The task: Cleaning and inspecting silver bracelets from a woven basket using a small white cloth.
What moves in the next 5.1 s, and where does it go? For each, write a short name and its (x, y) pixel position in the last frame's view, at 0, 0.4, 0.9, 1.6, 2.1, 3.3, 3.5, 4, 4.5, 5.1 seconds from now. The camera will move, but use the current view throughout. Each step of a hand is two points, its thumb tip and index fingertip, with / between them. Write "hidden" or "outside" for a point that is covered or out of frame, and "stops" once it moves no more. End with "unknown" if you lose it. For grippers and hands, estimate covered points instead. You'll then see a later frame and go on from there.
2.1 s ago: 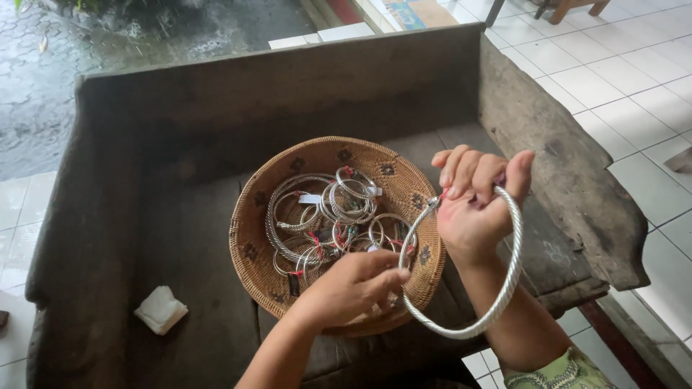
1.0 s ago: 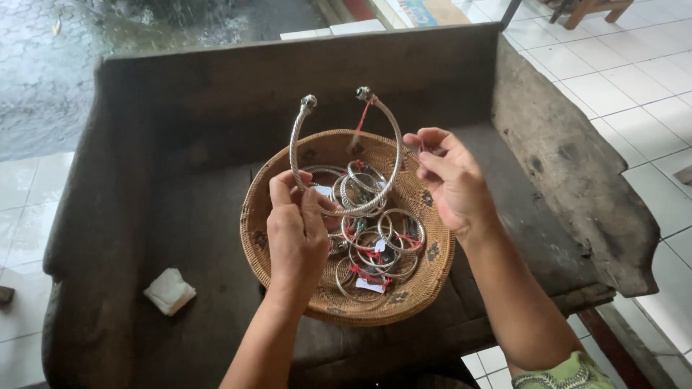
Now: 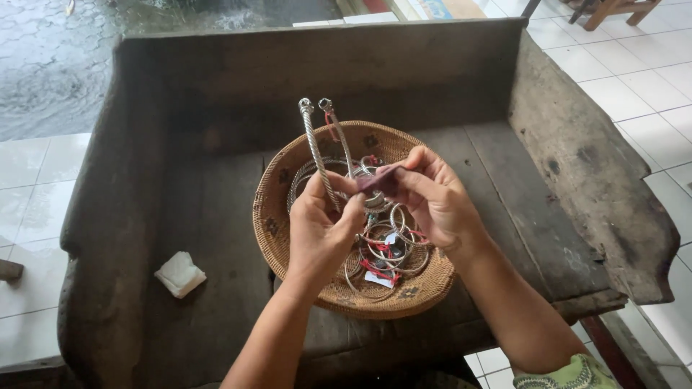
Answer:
large twisted silver open bangle: (330, 157) (324, 148) (400, 186) (456, 237) (425, 229) (397, 196) (394, 200) (368, 197) (406, 218) (417, 216)
small maroon polishing cloth: (379, 180) (385, 165) (367, 200) (412, 160) (342, 213) (414, 174) (410, 169) (384, 162) (362, 206) (363, 216)
left hand: (361, 200)/(357, 193) (334, 190)/(358, 216) (416, 262)/(400, 271) (474, 336)/(444, 325) (460, 334)/(430, 315) (374, 238)/(381, 272) (361, 231)/(368, 262) (344, 241)/(359, 269) (433, 310)/(409, 313) (431, 310)/(409, 310)
right hand: (396, 174)/(403, 170) (410, 165)/(411, 156) (372, 195)/(372, 174) (419, 151)/(410, 160) (350, 219)/(342, 219) (410, 159)/(412, 148) (414, 157)/(419, 146) (402, 159)/(398, 154) (367, 197)/(380, 195) (365, 205)/(369, 191)

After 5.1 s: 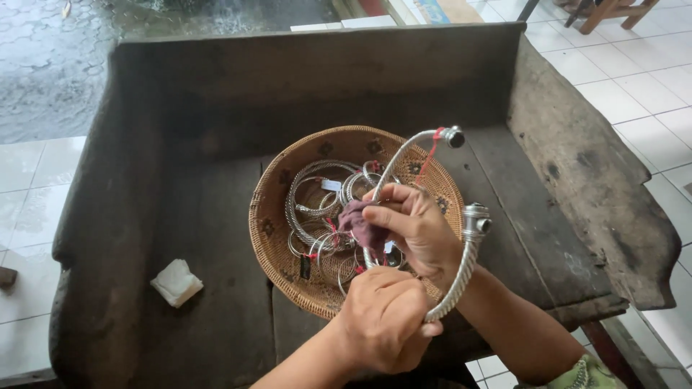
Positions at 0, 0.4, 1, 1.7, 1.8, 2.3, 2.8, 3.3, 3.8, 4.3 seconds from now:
large twisted silver open bangle: (419, 227) (393, 212) (366, 194) (379, 193) (372, 191) (383, 200) (380, 203) (385, 204) (368, 204) (402, 225)
small maroon polishing cloth: (363, 225) (381, 186) (400, 185) (432, 148) (424, 159) (408, 174) (430, 186) (434, 184) (392, 197) (349, 258)
left hand: (435, 325)/(412, 323) (386, 284)/(400, 303) (335, 246)/(352, 272) (346, 260)/(364, 289) (340, 253)/(358, 283) (355, 252)/(368, 281) (334, 231)/(339, 265) (329, 223)/(335, 255) (342, 264)/(360, 288) (435, 334)/(410, 312)
right hand: (366, 213)/(370, 199) (392, 184)/(390, 171) (400, 176)/(401, 171) (451, 148)/(452, 143) (436, 158)/(439, 154) (406, 173)/(412, 162) (434, 161)/(416, 162) (445, 163)/(429, 167) (397, 173)/(385, 175) (346, 243)/(333, 255)

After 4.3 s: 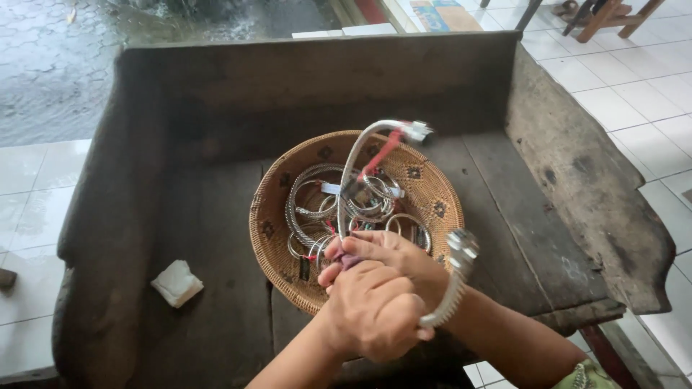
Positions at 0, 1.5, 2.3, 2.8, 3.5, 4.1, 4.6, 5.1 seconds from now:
large twisted silver open bangle: (400, 227) (385, 213) (373, 217) (409, 220) (380, 201) (361, 195) (367, 199) (386, 202)
small maroon polishing cloth: (348, 259) (396, 184) (340, 236) (376, 208) (412, 171) (413, 175) (428, 150) (418, 167)
left hand: (432, 333)/(408, 312) (359, 256)/(371, 284) (407, 309)/(405, 299) (412, 311)/(410, 306) (339, 217)/(350, 248) (308, 191)/(322, 179) (331, 199)/(345, 185) (373, 226)/(382, 221)
right hand: (345, 244)/(332, 256) (401, 169)/(391, 175) (350, 234)/(323, 250) (375, 195)/(361, 190) (413, 165)/(406, 153) (418, 152)/(403, 153) (436, 142)/(431, 129) (402, 169)/(398, 158)

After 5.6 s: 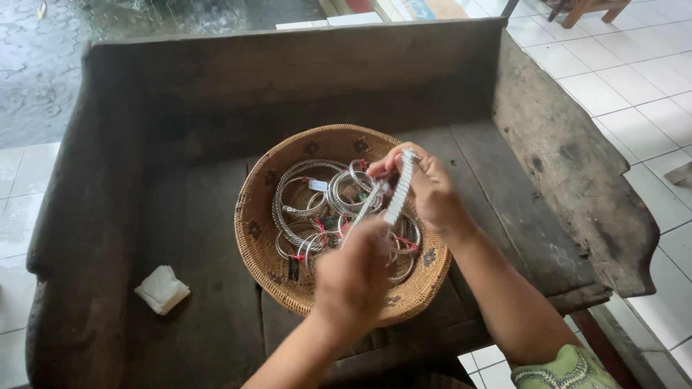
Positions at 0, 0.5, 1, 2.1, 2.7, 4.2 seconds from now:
large twisted silver open bangle: (387, 205) (352, 201) (366, 201) (435, 245) (443, 207) (439, 203)
small maroon polishing cloth: hidden hidden hidden (392, 196) (429, 138) (394, 143)
left hand: (383, 244)/(385, 225) (309, 199)/(323, 186) (336, 219)/(348, 205) (365, 207)/(380, 210) (385, 230)/(387, 198) (380, 230)/(390, 197)
right hand: (396, 158)/(389, 171) (401, 171)/(390, 184) (404, 164)/(390, 175) (388, 172)/(392, 174) (431, 149)/(449, 121) (390, 146)/(408, 151)

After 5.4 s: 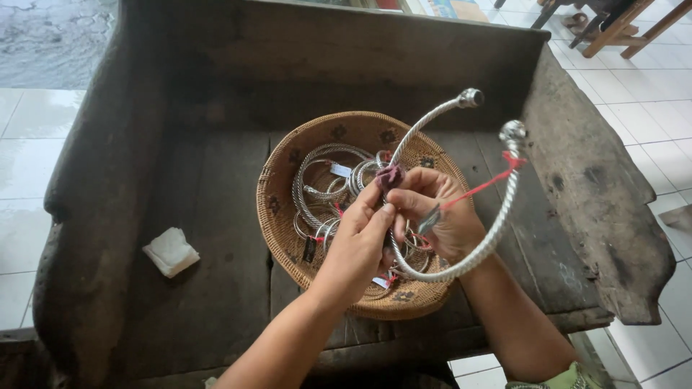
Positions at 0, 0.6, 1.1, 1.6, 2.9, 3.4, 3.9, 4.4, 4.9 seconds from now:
large twisted silver open bangle: (452, 192) (466, 205) (476, 205) (487, 213) (467, 233) (438, 215) (438, 212) (449, 215) (465, 226)
small maroon polishing cloth: (389, 179) (402, 168) (426, 146) (460, 139) (439, 156) (386, 180) (386, 173) (396, 160) (420, 149)
left hand: (389, 205)/(396, 167) (401, 215)/(404, 172) (400, 214)/(401, 173) (412, 218)/(413, 176) (388, 199)/(404, 170) (383, 198)/(398, 174) (380, 200)/(390, 180) (375, 197)/(390, 177) (377, 196)/(394, 171)
right hand: (389, 195)/(395, 194) (397, 173)/(412, 172) (416, 150)/(429, 154) (457, 132)/(468, 141) (440, 155)/(447, 143) (383, 182)/(392, 179) (386, 185)/(387, 181) (408, 172)/(402, 160) (421, 170)/(408, 157)

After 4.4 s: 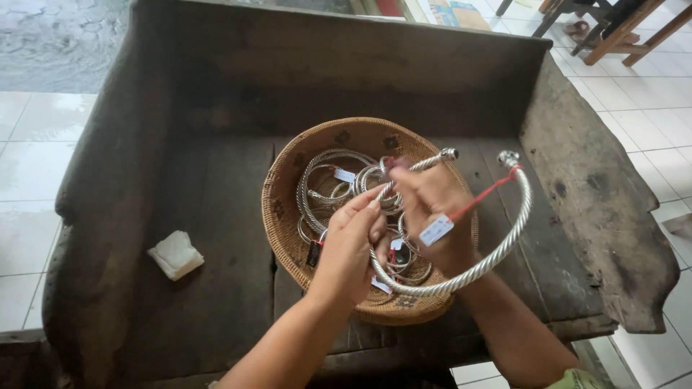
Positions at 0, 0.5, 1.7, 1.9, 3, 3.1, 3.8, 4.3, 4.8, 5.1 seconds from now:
large twisted silver open bangle: (448, 223) (464, 234) (408, 184) (423, 191) (431, 199) (422, 208) (415, 193) (417, 199) (423, 213) (422, 212)
small maroon polishing cloth: (396, 168) (419, 157) (449, 153) (446, 150) (419, 198) (443, 164) (407, 201) (475, 156) (469, 192) hidden
left hand: (374, 204)/(389, 183) (376, 203)/(393, 178) (392, 206)/(404, 190) (407, 224)/(418, 207) (399, 238)/(399, 239) (401, 243)/(395, 248) (392, 229)/(389, 235) (394, 233)/(388, 242) stops
right hand: (407, 179)/(401, 167) (420, 178)/(407, 164) (450, 157)/(445, 145) (449, 162)/(450, 140) (434, 226)/(417, 206) (464, 183)/(451, 180) (431, 235)/(403, 199) (477, 173)/(468, 148) (455, 199)/(443, 194) (462, 179)/(447, 187)

